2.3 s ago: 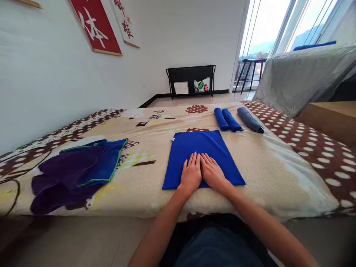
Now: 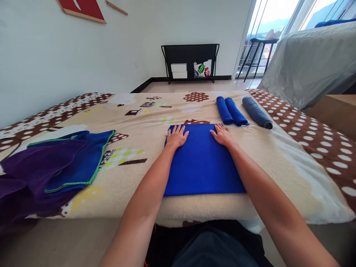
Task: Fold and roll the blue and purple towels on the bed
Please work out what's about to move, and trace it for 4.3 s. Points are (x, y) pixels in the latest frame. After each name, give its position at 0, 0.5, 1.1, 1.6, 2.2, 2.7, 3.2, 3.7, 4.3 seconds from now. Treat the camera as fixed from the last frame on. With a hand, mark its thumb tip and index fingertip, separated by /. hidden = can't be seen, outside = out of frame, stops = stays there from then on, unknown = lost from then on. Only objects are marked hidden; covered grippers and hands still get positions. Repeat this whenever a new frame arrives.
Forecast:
royal blue towel with white tag: (201, 154) (201, 154) (201, 154) (199, 157) (200, 160) stops
left hand: (188, 131)/(184, 126) (197, 143)/(198, 136) (193, 199)/(202, 183) (154, 202)/(164, 191) (147, 208)/(157, 203) (148, 211)/(155, 210) (153, 198)/(154, 196) (153, 199)/(159, 198) (168, 200)/(176, 194)
right hand: (212, 130)/(215, 125) (200, 139)/(199, 132) (210, 190)/(200, 175) (247, 194)/(237, 185) (258, 198)/(250, 193) (260, 203)/(254, 200) (253, 193)/(249, 189) (254, 194)/(247, 189) (236, 198)/(226, 188)

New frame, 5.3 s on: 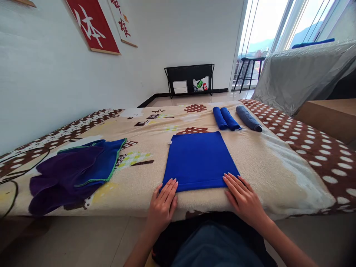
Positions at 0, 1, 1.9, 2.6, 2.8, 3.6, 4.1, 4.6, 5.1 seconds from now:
left hand: (174, 198)/(180, 184) (159, 195)/(165, 192) (169, 185)/(174, 176) (193, 182)/(189, 183) (185, 182)/(181, 184) (193, 184)/(201, 178) (195, 182)/(195, 181) (190, 184)/(197, 175) (167, 186)/(172, 173)
right hand: (228, 192)/(222, 178) (248, 185)/(240, 181) (230, 180)/(224, 173) (210, 181)/(213, 180) (215, 179)/(220, 180) (216, 182)/(208, 177) (211, 180)/(210, 178) (214, 184)/(205, 175) (234, 183)/(229, 169)

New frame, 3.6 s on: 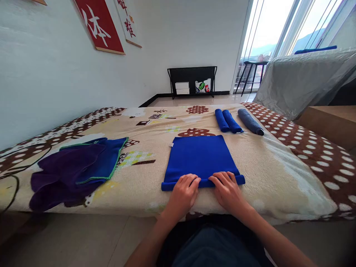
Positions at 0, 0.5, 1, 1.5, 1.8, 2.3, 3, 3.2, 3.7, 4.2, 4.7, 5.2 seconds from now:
left hand: (195, 186)/(203, 179) (197, 183)/(197, 182) (191, 185)/(199, 176) (169, 186)/(173, 174) (167, 189)/(176, 179) (161, 188)/(169, 182) (195, 185)/(201, 177) (176, 186)/(182, 176) (191, 179)/(192, 170) (201, 176)/(204, 167) (166, 179)/(168, 170) (165, 182)/(172, 175)
right hand: (218, 184)/(210, 179) (212, 181)/(212, 180) (215, 186)/(207, 177) (236, 186)/(231, 171) (239, 185)/(231, 177) (245, 183)/(237, 179) (213, 185)/(204, 176) (229, 181)/(222, 171) (214, 177)/(212, 168) (202, 176)/(198, 169) (237, 178)/(231, 169) (237, 180)/(231, 171)

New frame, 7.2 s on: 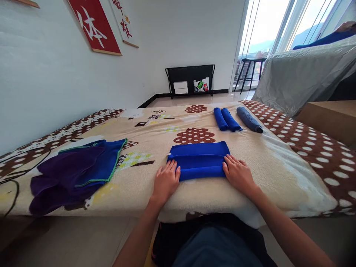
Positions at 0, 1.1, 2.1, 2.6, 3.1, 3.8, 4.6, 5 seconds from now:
left hand: (179, 169)/(179, 163) (184, 166)/(184, 160) (175, 181)/(182, 173) (175, 172)/(179, 168) (188, 178)/(193, 171) (202, 176)/(202, 168) (195, 166)/(195, 161) (192, 165)/(193, 159)
right hand: (224, 163)/(224, 157) (219, 161)/(220, 162) (235, 175)/(227, 168) (232, 167)/(226, 164) (222, 176)/(213, 170) (208, 172)/(204, 167) (211, 162)/(210, 158) (209, 163)/(206, 159)

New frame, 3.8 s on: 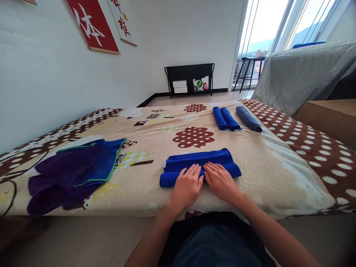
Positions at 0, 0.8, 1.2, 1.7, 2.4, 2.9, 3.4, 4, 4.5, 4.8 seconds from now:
left hand: (200, 176)/(201, 167) (194, 166)/(194, 161) (191, 165)/(192, 159) (179, 160)/(178, 153) (177, 159)/(176, 154) (186, 159)/(186, 154) (171, 189)/(179, 176) (169, 180)/(175, 177) (200, 168)/(199, 162) (181, 167)/(180, 164)
right hand: (206, 172)/(203, 167) (210, 162)/(209, 157) (208, 163)/(204, 158) (217, 156)/(218, 149) (217, 156)/(218, 151) (212, 158)/(209, 152) (234, 178)/(225, 170) (231, 173)/(224, 169) (203, 169)/(202, 163) (219, 164)/(219, 159)

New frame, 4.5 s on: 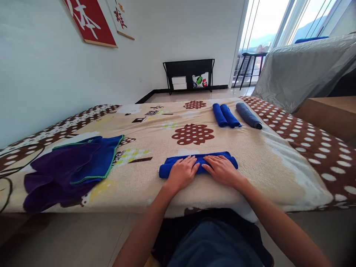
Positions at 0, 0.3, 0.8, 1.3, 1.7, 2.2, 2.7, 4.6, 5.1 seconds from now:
royal blue towel with white tag: (199, 165) (200, 164) (200, 164) (201, 165) (199, 162) (198, 155) (199, 154) (227, 94) (224, 109)
left hand: (200, 165)/(199, 160) (181, 164)/(180, 161) (198, 162)/(198, 158) (173, 165)/(173, 160) (170, 176)/(177, 165) (197, 163)/(198, 151) (186, 162)/(184, 151) (145, 151)/(144, 143) unknown
right hand: (203, 166)/(202, 160) (219, 161)/(219, 157) (206, 161)/(204, 158) (229, 160)/(227, 151) (233, 171)/(226, 162) (204, 161)/(198, 149) (217, 159)/(214, 147) (225, 97)/(226, 93) (231, 122)/(227, 115)

